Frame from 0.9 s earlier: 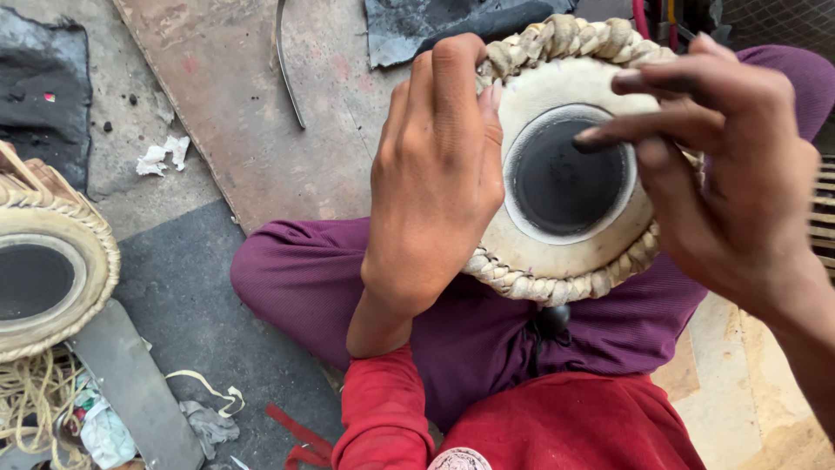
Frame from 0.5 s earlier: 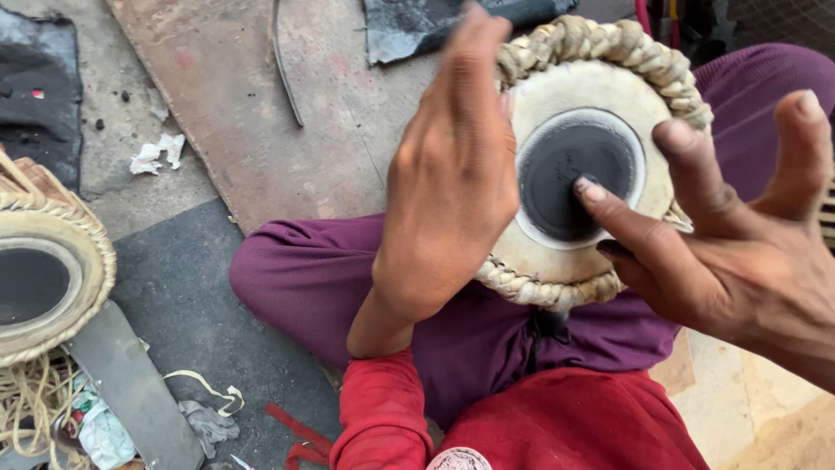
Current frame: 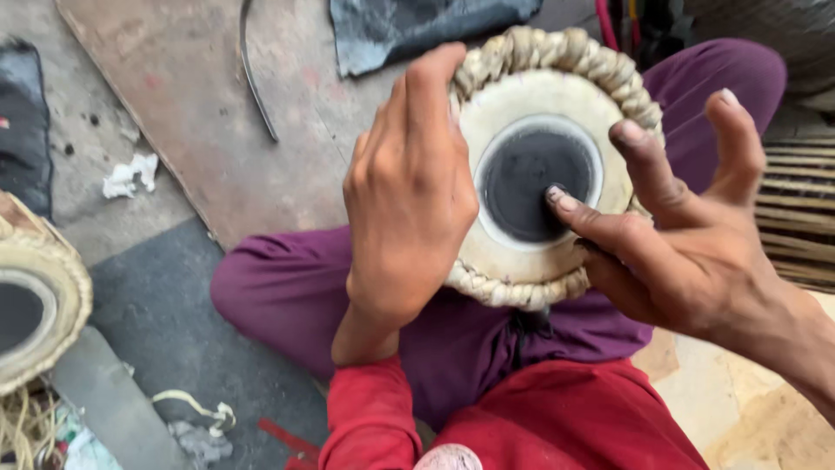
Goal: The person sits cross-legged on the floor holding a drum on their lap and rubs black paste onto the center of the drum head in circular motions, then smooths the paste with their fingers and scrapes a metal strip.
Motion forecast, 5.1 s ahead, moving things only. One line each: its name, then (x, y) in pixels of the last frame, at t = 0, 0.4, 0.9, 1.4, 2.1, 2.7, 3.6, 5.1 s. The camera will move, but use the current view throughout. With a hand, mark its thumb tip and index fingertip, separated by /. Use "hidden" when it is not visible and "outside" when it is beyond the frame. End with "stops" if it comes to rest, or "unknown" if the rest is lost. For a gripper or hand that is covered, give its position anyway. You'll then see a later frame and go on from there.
tabla drum with braided rim and black paste center: (538, 176) (536, 175) (533, 175) (533, 174) (543, 158) (540, 159) (540, 160) (534, 156)
left hand: (442, 118)/(446, 65) (439, 124)/(443, 66) (438, 123)/(442, 72) (439, 112)/(439, 33) (463, 104)/(449, 50) (455, 99)/(446, 52) (450, 100)/(446, 53) (450, 111)/(433, 56)
right hand: (576, 223)/(552, 188) (562, 213)/(535, 179) (563, 237)/(529, 213) (625, 166)/(647, 133) (605, 224)/(564, 192) (581, 209)/(547, 173) (572, 231)/(537, 198) (606, 164)/(621, 114)

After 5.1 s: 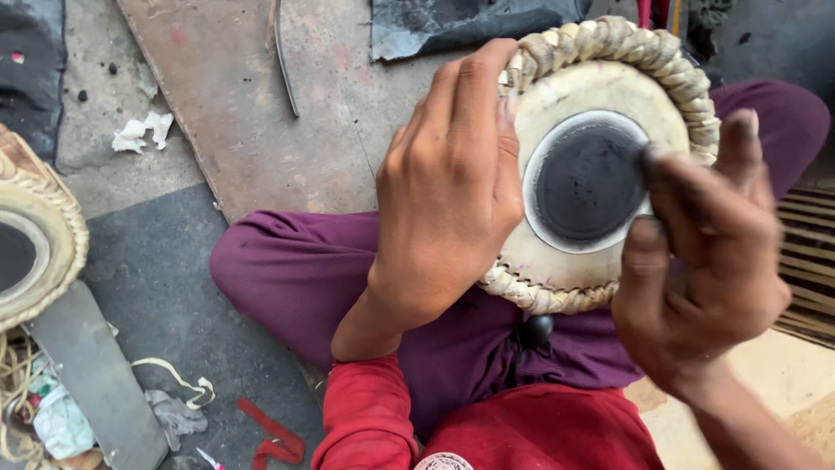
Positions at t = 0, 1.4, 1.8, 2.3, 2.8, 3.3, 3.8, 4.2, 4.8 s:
tabla drum with braided rim and black paste center: (587, 172) (617, 159) (616, 161) (612, 162) (588, 151) (599, 154) stops
long curved metal strip: (279, 46) (279, 46) (279, 46) (279, 46) (255, 44) (240, 44) (354, 161) (742, 249) (743, 169)
left hand: (503, 113)/(499, 53) (498, 128)/(556, 92) (496, 138)/(546, 105) (504, 131)/(548, 91) (269, 13)/(194, 3) (262, 98)/(245, 94) (388, 314)/(373, 286) (592, 346)/(571, 338) (575, 311)/(581, 312)
right hand: (655, 192)/(679, 143) (623, 235)/(619, 199) (634, 210)/(620, 175) (615, 242)/(603, 214) (591, 282)/(611, 193) (590, 240)/(621, 162) (584, 235)/(601, 191) (722, 295)/(674, 208) (782, 190)/(709, 150)

